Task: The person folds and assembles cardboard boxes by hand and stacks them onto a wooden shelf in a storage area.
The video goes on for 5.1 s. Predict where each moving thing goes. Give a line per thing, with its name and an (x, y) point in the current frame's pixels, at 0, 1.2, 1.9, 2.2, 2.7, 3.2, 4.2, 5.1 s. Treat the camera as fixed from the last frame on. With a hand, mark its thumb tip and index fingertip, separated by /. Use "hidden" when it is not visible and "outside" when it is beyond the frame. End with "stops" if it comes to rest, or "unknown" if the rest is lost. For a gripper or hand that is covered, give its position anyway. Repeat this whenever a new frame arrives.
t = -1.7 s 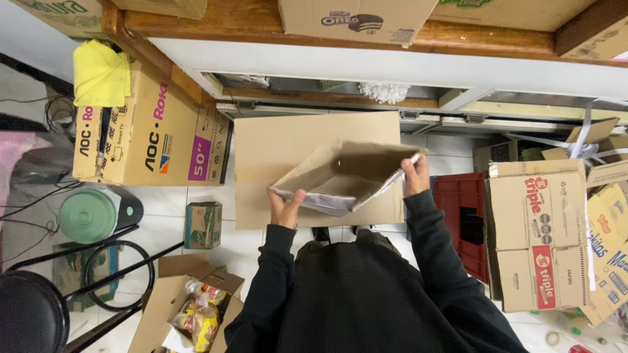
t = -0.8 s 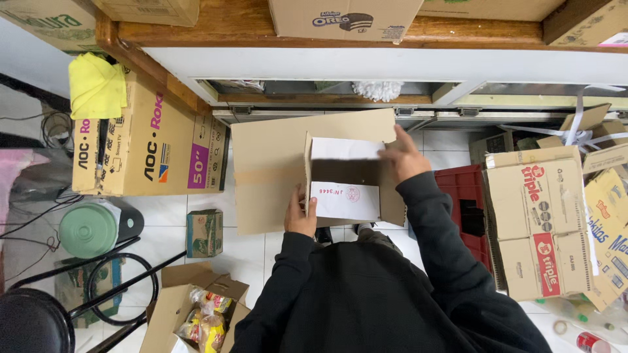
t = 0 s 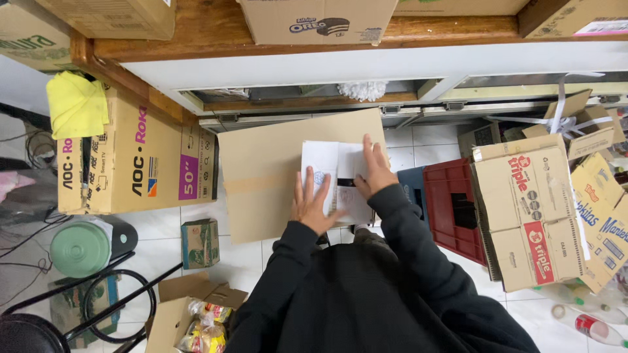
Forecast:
white Vimar cardboard box: (339, 182) (341, 173) (334, 173) (335, 173) (334, 175) (346, 150) (336, 179) (332, 180)
left hand: (347, 216)/(328, 175) (345, 161)/(341, 156) (329, 181)/(323, 171) (328, 169)/(320, 164) (317, 177)/(300, 156) (302, 181)/(301, 167) (315, 214)/(298, 206) (343, 197)/(338, 172)
right hand: (356, 178)/(365, 136) (346, 203)/(342, 189) (336, 196)/(328, 178) (343, 201)/(340, 193) (348, 196)/(343, 178) (407, 157)/(377, 159) (377, 172)/(390, 134) (356, 187)/(342, 162)

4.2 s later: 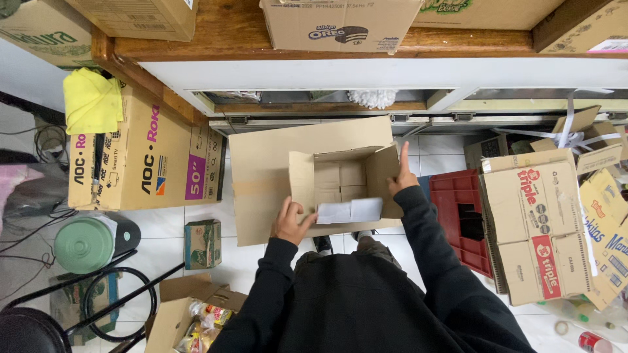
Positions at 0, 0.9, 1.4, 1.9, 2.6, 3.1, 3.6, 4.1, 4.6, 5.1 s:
white Vimar cardboard box: (345, 184) (340, 186) (338, 180) (342, 176) (337, 180) (338, 180) (340, 183) (340, 150) (285, 104) outside
left hand: (322, 219)/(306, 209) (351, 202)/(347, 178) (345, 174)/(345, 160) (340, 153)/(339, 156) (329, 185)/(328, 172) (330, 173)/(328, 164) (318, 180)/(305, 173) (286, 164)/(295, 158) (243, 159)/(240, 138) (116, 0)/outside
right hand: (386, 180)/(401, 142) (365, 194)/(351, 168) (364, 203)/(356, 182) (351, 210)/(341, 195) (334, 199)/(330, 182) (341, 215)/(351, 207) (361, 179)/(369, 166) (390, 153)/(371, 156) (344, 113)/(330, 109) outside

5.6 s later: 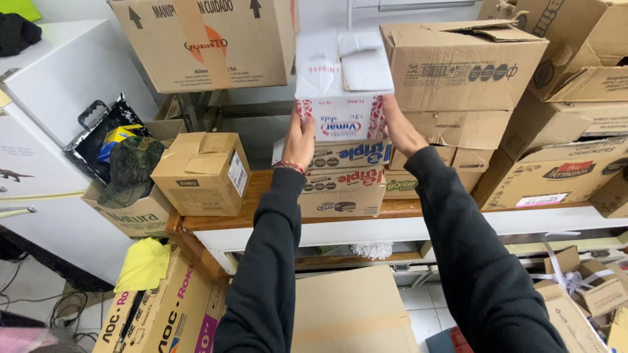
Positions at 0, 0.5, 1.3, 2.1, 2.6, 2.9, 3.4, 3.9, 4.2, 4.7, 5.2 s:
white Vimar cardboard box: (343, 86) (345, 114) (345, 114) (345, 114) (345, 114) (345, 114) (345, 114) (345, 114) hidden hidden hidden
brown box with red Triple print: (569, 322) (569, 322) (569, 322) outside outside outside outside (419, 328) (384, 324) (360, 315) (371, 324)
left hand: (310, 117)/(297, 100) (314, 199)/(291, 176) outside outside outside outside outside (353, 317)/(345, 300) (318, 349)/(316, 342) (315, 352)/(301, 347) outside
right hand: (379, 87)/(374, 84) (396, 184)/(407, 161) outside outside outside outside outside outside/(500, 342) (436, 318)/(447, 306) (409, 293)/(413, 286) (418, 296)/(406, 271)

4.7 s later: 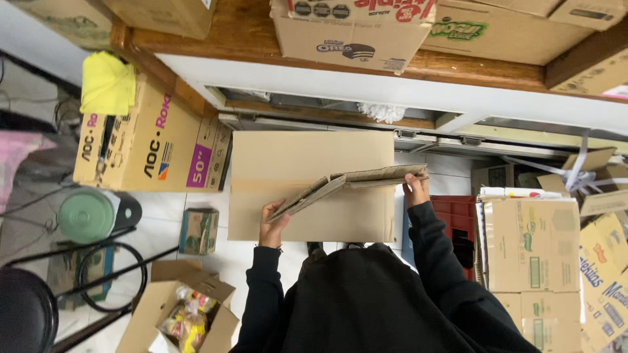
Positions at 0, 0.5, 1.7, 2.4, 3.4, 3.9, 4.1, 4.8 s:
brown box with red Triple print: (345, 186) (355, 196) (344, 202) (336, 204) (334, 197) (329, 200) (335, 201) (340, 175)
left hand: (292, 214)/(281, 205) (281, 226)/(275, 212) (298, 210)/(286, 197) (341, 213)/(338, 183) (316, 192)/(326, 182) (310, 176)/(308, 168) (326, 194)/(329, 178) (279, 177)/(288, 178)
right hand: (405, 174)/(411, 167) (413, 179)/(410, 151) (352, 199)/(357, 191) (362, 222)/(375, 189) (329, 216)/(332, 196) (330, 232)/(341, 225) (336, 221)/(338, 202) (411, 187)/(385, 186)

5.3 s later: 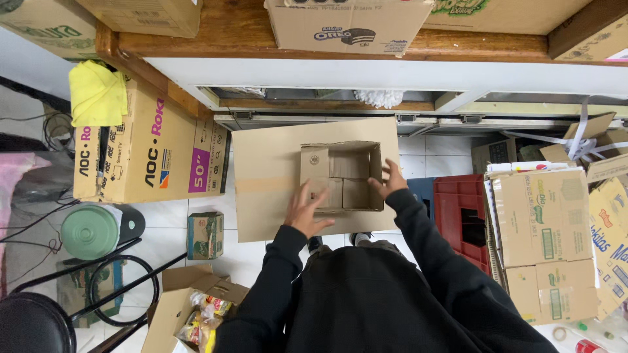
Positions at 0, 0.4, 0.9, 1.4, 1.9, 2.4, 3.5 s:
left hand: (337, 217)/(325, 185) (330, 221)/(323, 200) (316, 199)/(305, 177) (337, 186)/(343, 159) (340, 151)/(337, 146) (341, 180)/(342, 178) (307, 176)/(314, 196)
right hand: (368, 178)/(386, 159) (383, 174)/(379, 136) (366, 181)/(366, 168) (356, 203)/(355, 174) (357, 206)/(351, 187) (349, 205)/(338, 183) (384, 166)/(386, 169)

